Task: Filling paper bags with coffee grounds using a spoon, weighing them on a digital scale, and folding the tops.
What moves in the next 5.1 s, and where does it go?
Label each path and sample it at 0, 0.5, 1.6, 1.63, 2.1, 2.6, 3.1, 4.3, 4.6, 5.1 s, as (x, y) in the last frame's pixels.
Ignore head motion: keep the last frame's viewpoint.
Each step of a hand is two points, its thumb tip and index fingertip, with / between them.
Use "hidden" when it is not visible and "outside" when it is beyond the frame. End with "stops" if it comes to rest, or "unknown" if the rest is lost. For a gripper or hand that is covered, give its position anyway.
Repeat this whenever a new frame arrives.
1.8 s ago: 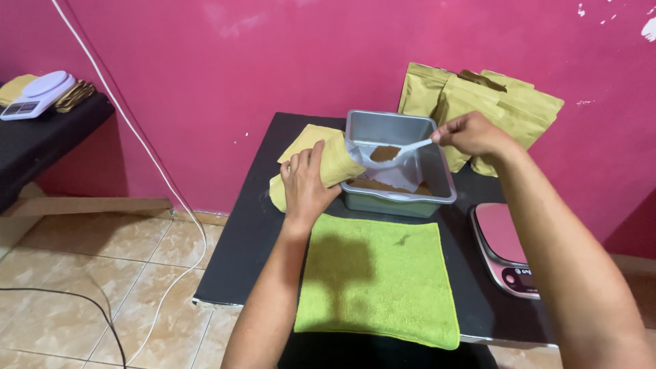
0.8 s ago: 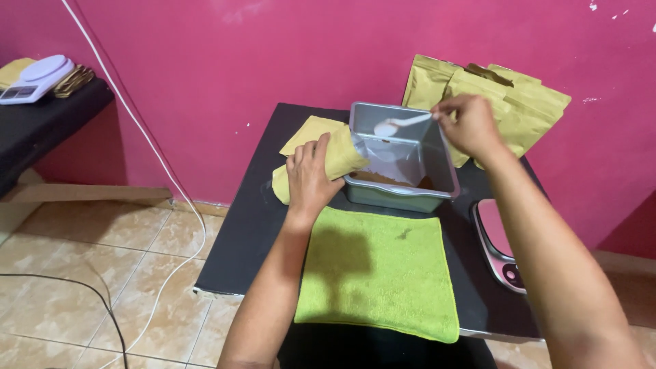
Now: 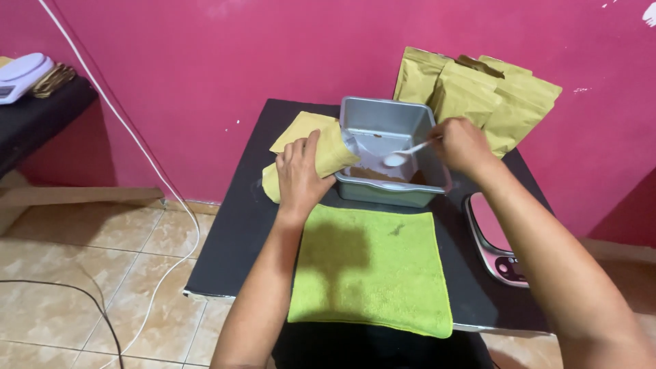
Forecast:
yellow-brown paper pouch: (314, 160) (313, 160) (315, 158) (315, 159) (315, 160) (313, 159) (296, 144) (318, 153) stops
white plastic spoon: (410, 152) (407, 173) (399, 151) (401, 150) (371, 131) (412, 121) (405, 174) (404, 133) (372, 121) (388, 109)
left hand: (329, 178)/(317, 131) (331, 176)/(318, 131) (329, 178)/(317, 131) (330, 178)/(318, 131) (334, 177)/(320, 131) (333, 177)/(319, 129) (322, 147)/(282, 113) (335, 172)/(311, 126) stops
right hand: (432, 141)/(429, 141) (419, 159)/(422, 158) (431, 139)/(431, 136) (434, 136)/(432, 135) (394, 117)/(395, 113) (447, 102)/(442, 98) (411, 166)/(414, 164) (442, 123)/(439, 122) (409, 104)/(410, 104) (423, 98)/(421, 99)

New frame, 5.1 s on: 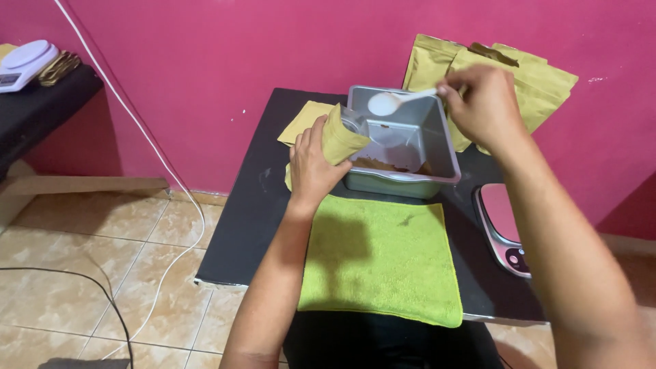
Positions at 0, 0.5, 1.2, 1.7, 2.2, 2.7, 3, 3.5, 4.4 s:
white plastic spoon: (403, 98) (423, 146) (428, 162) (418, 171) (417, 171) (424, 167) (422, 168) (423, 168) (384, 168)
gray plastic tub: (400, 141) (400, 141) (404, 129) (412, 126) (416, 122) (424, 120) (425, 120) (422, 120) (405, 145)
right hand: (439, 87)/(438, 88) (452, 151)/(452, 146) (458, 174)/(455, 172) (449, 185)/(446, 184) (448, 180)/(445, 180) (455, 177)/(451, 177) (454, 178)/(449, 177) (456, 171)/(452, 170) (411, 161)/(408, 160)

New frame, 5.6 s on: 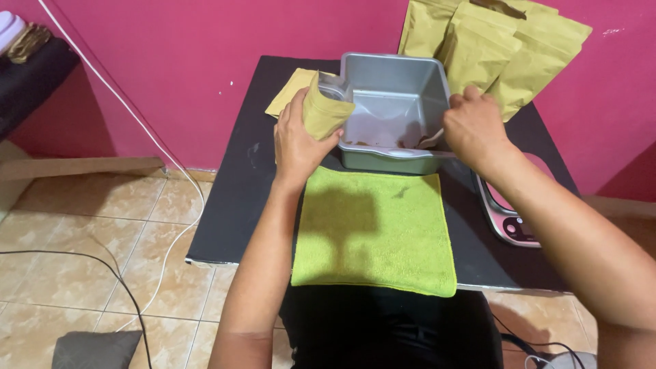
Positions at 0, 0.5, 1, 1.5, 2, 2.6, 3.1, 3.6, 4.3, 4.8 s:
white plastic spoon: (430, 139) (440, 143) (386, 142) (397, 118) (402, 79) (425, 104) (441, 141) (439, 137) (373, 137) hidden
left hand: (341, 134)/(308, 86) (341, 136)/(308, 87) (340, 137)/(311, 88) (333, 143)/(313, 93) (334, 145)/(319, 100) (336, 137)/(312, 96) (339, 137)/(313, 85) (339, 140)/(316, 87) (341, 138)/(313, 87) (343, 133)/(318, 88)
right hand: (448, 125)/(453, 123) (451, 124)/(460, 123) (396, 136)/(393, 136) (429, 114)/(425, 113) (442, 58)/(443, 65) (473, 82)/(458, 89) (458, 128)/(456, 123) (456, 129)/(456, 123) (375, 131)/(374, 127) (520, 154)/(523, 133)

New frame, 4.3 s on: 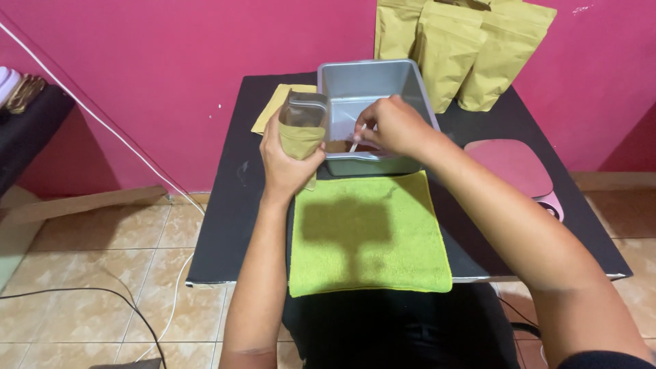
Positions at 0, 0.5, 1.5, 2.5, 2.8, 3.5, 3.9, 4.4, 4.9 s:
yellow-brown paper pouch: (301, 134) (306, 134) (318, 131) (571, 105) (552, 115) (541, 128) stops
left hand: (322, 148)/(288, 103) (323, 143)/(293, 104) (349, 143)/(307, 92) (563, 148)/(512, 60) (401, 123)/(367, 68) (287, 117)/(270, 100) (286, 118)/(269, 101) (290, 119)/(275, 102) (290, 119)/(276, 102)
right hand: (356, 136)/(355, 133) (498, 143)/(500, 121) (544, 169)/(556, 201) (515, 164)/(527, 170) (505, 158)/(526, 133) (541, 170)/(564, 103) (595, 157)/(593, 106) (578, 160)/(577, 105) (554, 157)/(553, 108)

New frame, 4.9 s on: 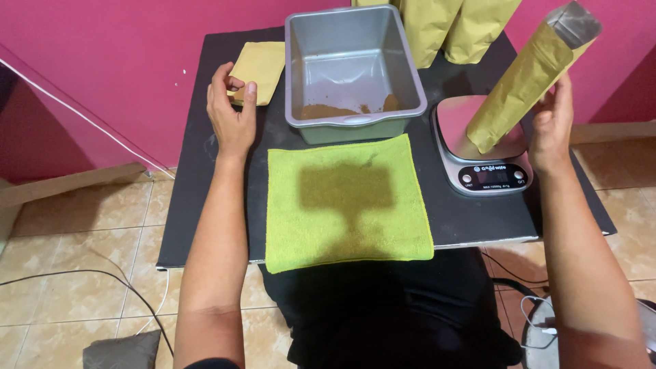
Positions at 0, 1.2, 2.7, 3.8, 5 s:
right hand: (545, 116)/(547, 58) (552, 114)/(541, 62) (516, 96)/(537, 80) stops

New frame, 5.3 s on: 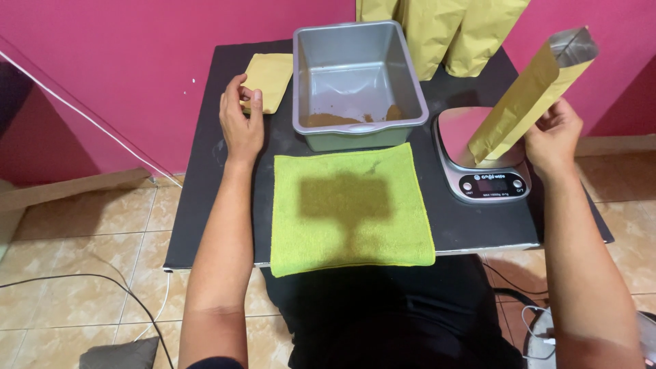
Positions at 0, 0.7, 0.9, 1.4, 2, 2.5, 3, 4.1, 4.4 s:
yellow-brown paper pouch: (528, 98) (421, 130) (378, 150) (366, 160) (364, 153) (363, 156) (366, 158) (363, 165) (363, 167)
left hand: (255, 91)/(247, 76) (333, 132)/(328, 102) (344, 132)/(349, 124) (333, 122)/(331, 135) (334, 122)/(332, 126) (339, 126)/(337, 126) (351, 134)/(348, 134) (353, 138)/(350, 143) (358, 138)/(355, 138)
right hand: (513, 110)/(527, 93) (438, 151)/(450, 123) (399, 177)/(407, 151) (396, 130)/(399, 125) (389, 121)/(394, 118) (391, 123)/(394, 128) (381, 131)/(384, 132) (370, 139)/(381, 105) (366, 140)/(378, 98)

